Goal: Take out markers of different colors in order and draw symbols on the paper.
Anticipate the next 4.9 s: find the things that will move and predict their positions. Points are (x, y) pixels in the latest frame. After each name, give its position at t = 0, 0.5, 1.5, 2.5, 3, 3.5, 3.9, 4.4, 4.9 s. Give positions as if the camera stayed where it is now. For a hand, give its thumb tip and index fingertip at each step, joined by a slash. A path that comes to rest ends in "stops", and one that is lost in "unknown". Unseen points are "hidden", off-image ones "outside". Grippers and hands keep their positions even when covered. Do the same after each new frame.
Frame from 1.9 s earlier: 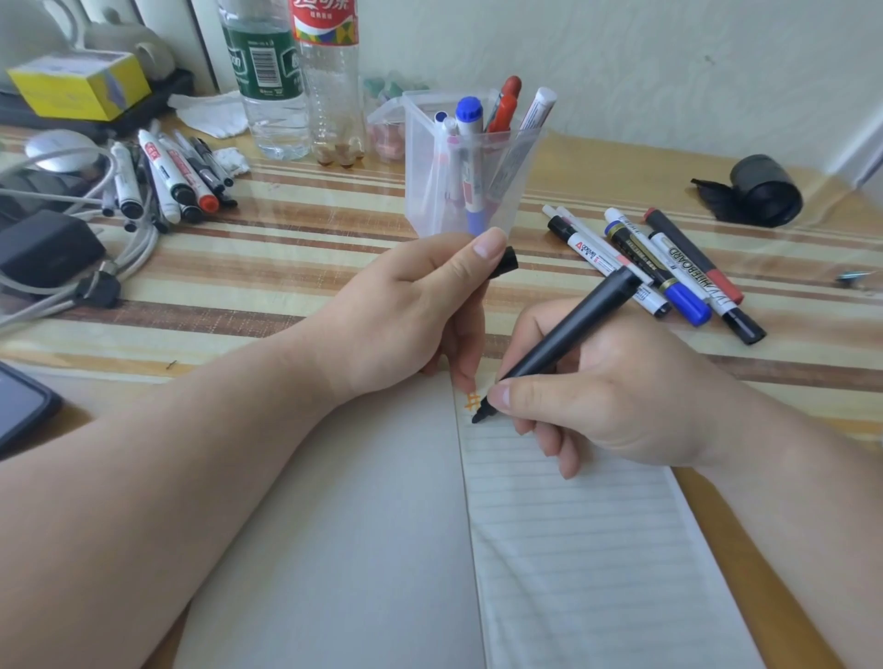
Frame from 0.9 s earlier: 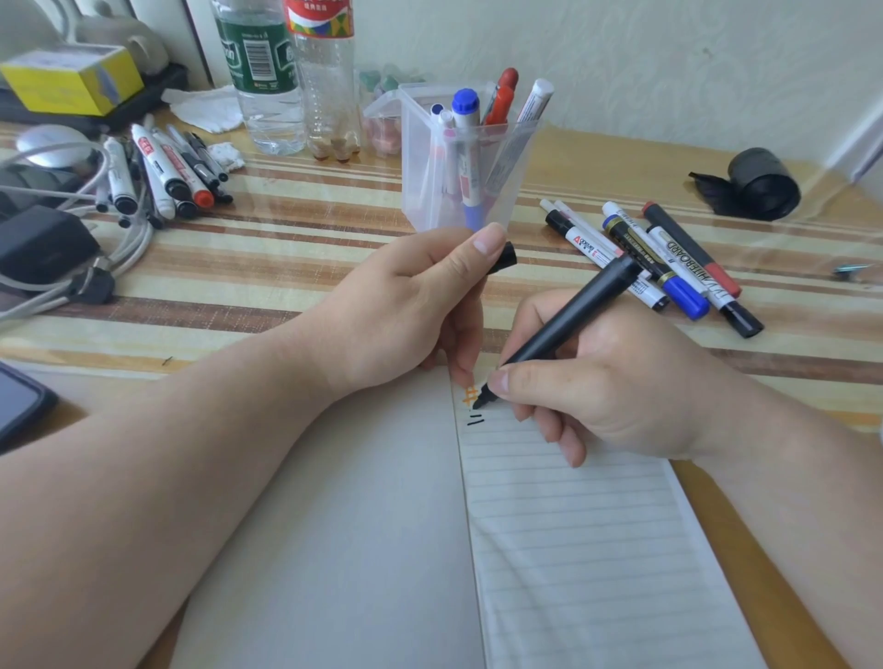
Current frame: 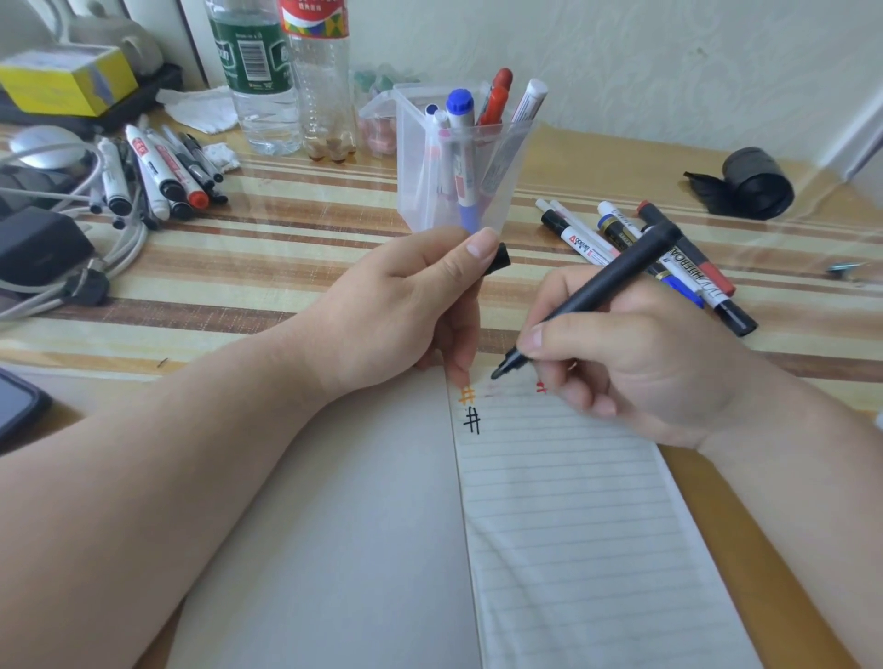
black marker: (589, 298) (655, 244) (562, 271) (518, 290) (687, 62) (512, 96) stops
black marker's cap: (497, 258) (471, 255) (459, 264) (463, 257) (588, 6) (503, 51) hidden hidden hidden
white whiteboard marker with black ends: (590, 250) (590, 250) (590, 250) (590, 250) (590, 250) (590, 250) (600, 253) (647, 215) (553, 274)
black whiteboard marker cap: (555, 222) (555, 222) (555, 222) (555, 222) (555, 222) (555, 222) (549, 223) (737, 194) (463, 245)
left hand: (488, 232)/(458, 302) (480, 251)/(475, 277) (496, 268)/(498, 273) (451, 166)/(432, 253) (412, 173)/(401, 228) (446, 186)/(406, 256) (476, 219)/(425, 278) (508, 249)/(475, 205) (492, 263)/(475, 128)
right hand: (524, 346)/(531, 344) (607, 248)/(598, 243) (612, 226)/(595, 258) (544, 274)/(541, 295) (730, 55)/(749, 16) (609, 141)/(640, 14) (614, 274)/(607, 262) (574, 232)/(574, 238) (563, 270)/(531, 244)

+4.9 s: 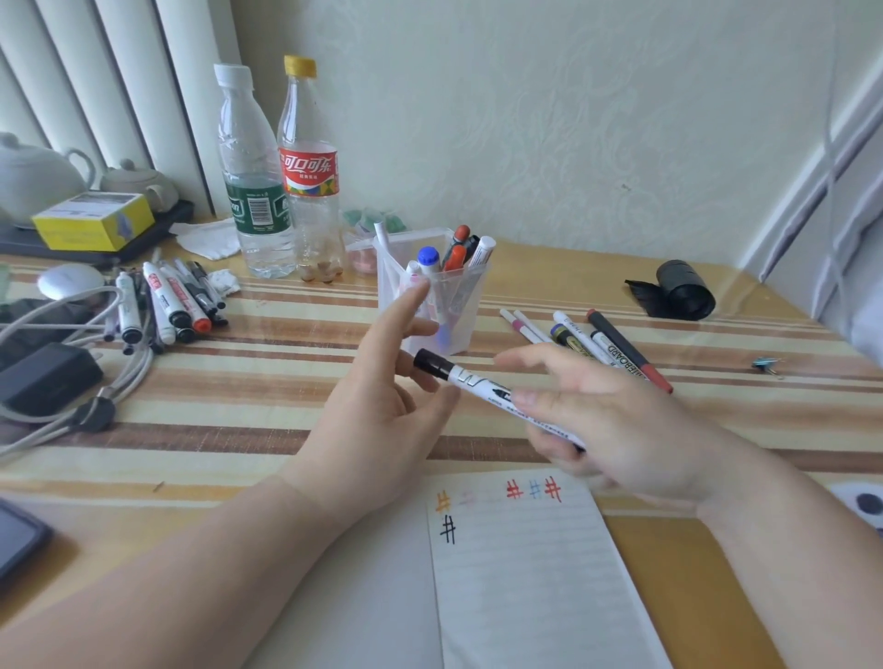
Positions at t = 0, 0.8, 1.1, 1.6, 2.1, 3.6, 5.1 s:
white whiteboard marker with black ends: (504, 400) (575, 358) (724, 307) (569, 411) (555, 443) (549, 452) (550, 454)
black whiteboard marker cap: (433, 364) (415, 352) (407, 347) (457, 381) (465, 385) (444, 389) (444, 391)
left hand: (456, 385)/(436, 286) (490, 369)/(479, 432) (397, 314)/(389, 398) (460, 357)/(438, 416) (470, 360)/(440, 418) (481, 389)/(453, 410) (483, 390)/(452, 410)
right hand: (514, 393)/(487, 371) (508, 340)/(497, 384) (692, 262)/(709, 298) (513, 467)/(495, 468) (495, 494)/(500, 494) (483, 501)/(500, 504) (490, 510)/(506, 512)

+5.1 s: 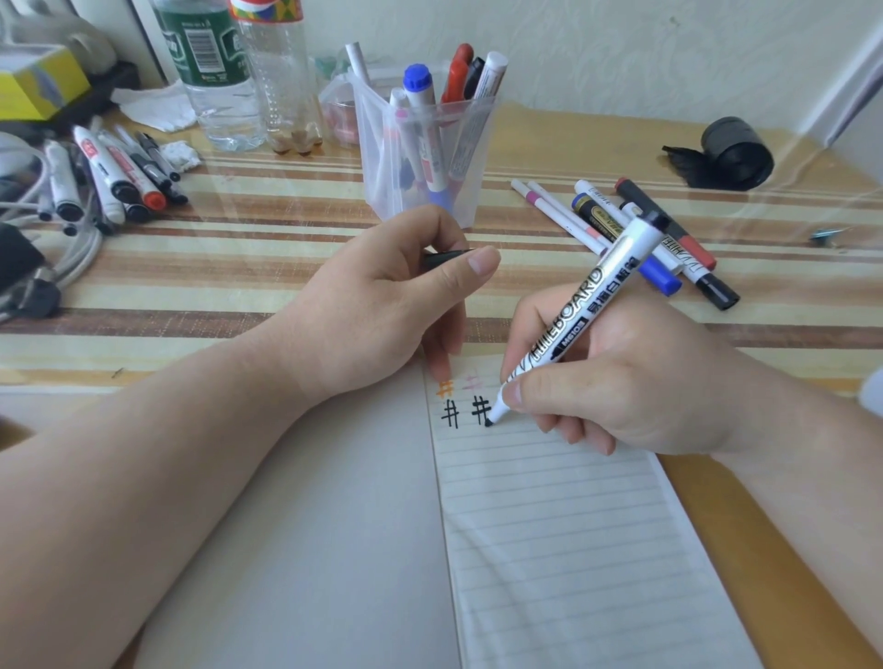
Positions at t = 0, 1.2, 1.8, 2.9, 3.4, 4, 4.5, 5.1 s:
white whiteboard marker with black ends: (577, 314) (634, 251) (531, 207) (536, 236) (483, 245) (573, 17) (450, 78) (450, 78)
black whiteboard marker cap: (443, 258) (479, 284) (499, 308) (487, 339) (385, 172) outside hidden hidden
left hand: (491, 249)/(453, 280) (516, 296)/(510, 284) (524, 327)/(520, 303) (509, 315)/(493, 314) (419, 185)/(406, 144) (431, 217)/(450, 234) (442, 224)/(460, 239) (453, 233)/(472, 250)
right hand: (499, 388)/(518, 390) (578, 263)/(569, 270) (538, 244)/(529, 245) (503, 263)/(509, 286) (550, 265)/(554, 260) outside (580, 86)/(592, 45) (604, 239)/(587, 226)

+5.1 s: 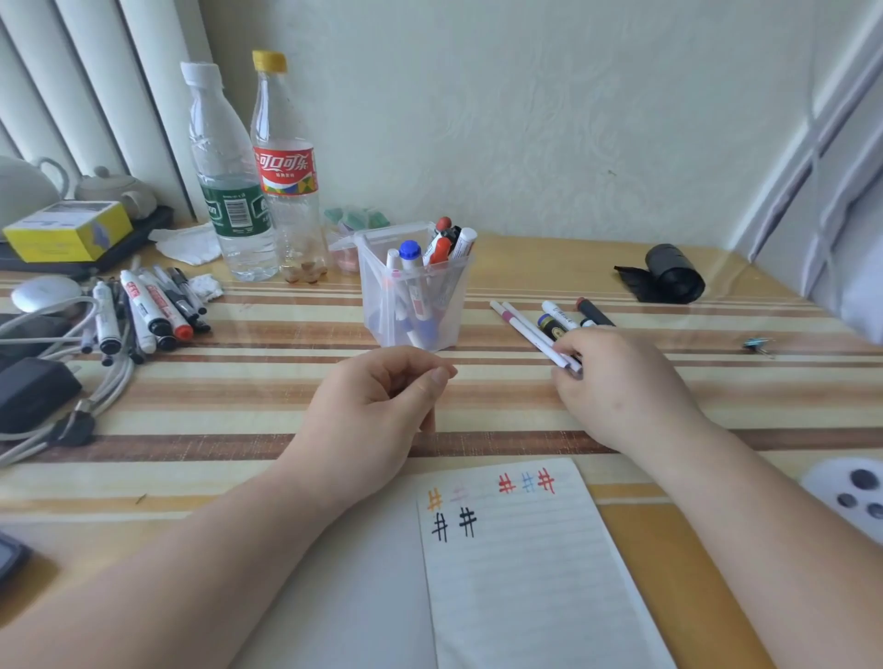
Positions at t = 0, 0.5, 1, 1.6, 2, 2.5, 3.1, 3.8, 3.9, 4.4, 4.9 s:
thin white pen with magenta band: (531, 335) (523, 336) (536, 366) (532, 396) (573, 400) (584, 397) (580, 422) (559, 498) (555, 494) (537, 507) (541, 512)
small white pen cap: (497, 306) (497, 307) (493, 335) (460, 386) (462, 395) (485, 380) (458, 356) (477, 375) (475, 383) stops
left hand: (438, 367)/(454, 382) (439, 368)/(455, 380) (451, 378)/(459, 384) (481, 388)/(479, 391) (489, 393)/(471, 396) (474, 375)/(470, 412) (455, 365)/(448, 394) (470, 376)/(460, 416) (471, 384)/(459, 418) (472, 392)/(458, 421) (473, 394)/(458, 424)
right hand: (566, 359)/(552, 346) (552, 359)/(541, 365) (555, 364)/(548, 361) (580, 347)/(584, 355) (504, 375)/(487, 390) (527, 355)/(497, 383) (512, 385)/(520, 418) (521, 479)/(519, 490) (517, 486)/(517, 499) (502, 482)/(509, 500) (508, 481)/(520, 495)

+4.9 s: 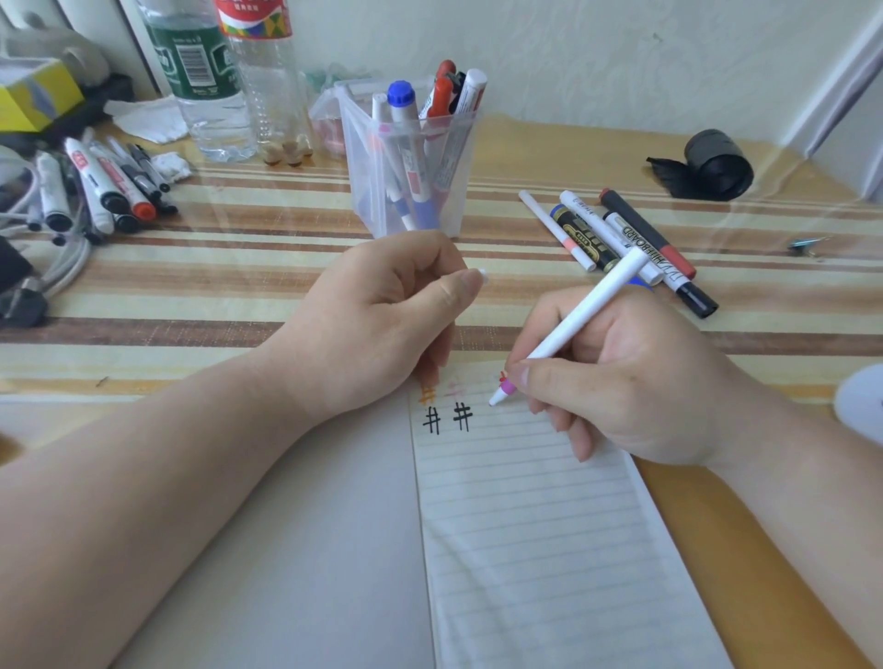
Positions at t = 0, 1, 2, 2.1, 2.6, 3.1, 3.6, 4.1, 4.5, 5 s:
thin white pen with magenta band: (570, 324) (569, 335) (574, 328) (590, 308) (653, 268) (593, 291) (563, 266) (554, 269) (555, 265) (561, 155)
small white pen cap: (481, 274) (482, 276) (476, 279) (480, 283) (488, 286) (480, 304) (476, 287) (462, 280) (465, 284) (442, 114)
left hand: (475, 271)/(456, 309) (476, 270)/(457, 308) (486, 279)/(469, 305) (490, 285)/(475, 294) (494, 298)/(493, 298) (511, 308)/(506, 305) (496, 288)/(500, 296) (475, 281)/(479, 291) (476, 284)/(481, 297) (389, 185)/(398, 220)
right hand: (511, 370)/(524, 385) (509, 376)/(518, 391) (519, 374)/(532, 389) (538, 352)/(536, 356) (611, 268)/(600, 273) (562, 299)/(550, 293) (640, 227)/(608, 236) (631, 228)/(566, 240) (633, 213)/(568, 235) (651, 109)/(634, 111)

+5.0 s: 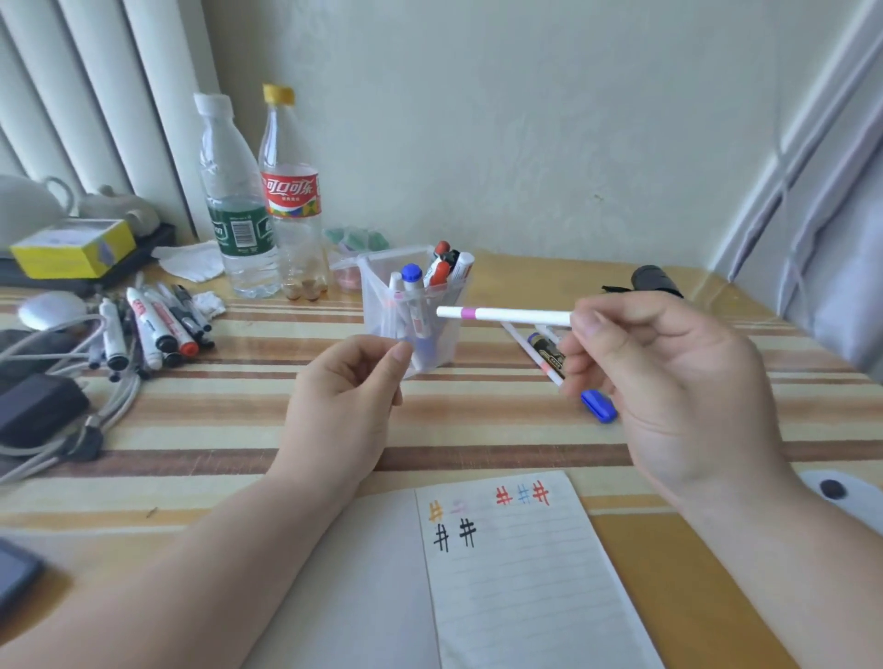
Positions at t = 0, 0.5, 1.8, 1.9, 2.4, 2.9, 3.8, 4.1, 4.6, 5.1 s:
thin white pen with magenta band: (531, 317) (430, 261) stops
black and gold marker with blue end: (550, 355) (550, 355) (612, 377) (586, 388) (575, 404) (628, 374) (589, 398) (594, 394) (582, 438) (578, 442)
blue marker cap: (599, 406) (599, 406) (535, 422) (510, 435) (485, 425) (476, 405) (480, 417) (472, 411) (486, 438) (490, 473)
left hand: (403, 341)/(410, 367) (433, 366)/(413, 408) (489, 414)/(456, 438) (506, 436)/(475, 444) (498, 418)/(466, 437) (479, 400)/(455, 439) (482, 433)/(472, 414) (476, 428)/(483, 374) (482, 458)/(488, 427) (483, 481)/(492, 468)
right hand: (586, 319)/(576, 314) (469, 239)/(481, 220) (539, 392)/(543, 406) (514, 408)/(514, 415) (513, 405)/(533, 424) (582, 354)/(616, 378) (544, 422)/(550, 436) (546, 423)/(566, 441) (539, 476)/(537, 485) (530, 475)/(543, 489)

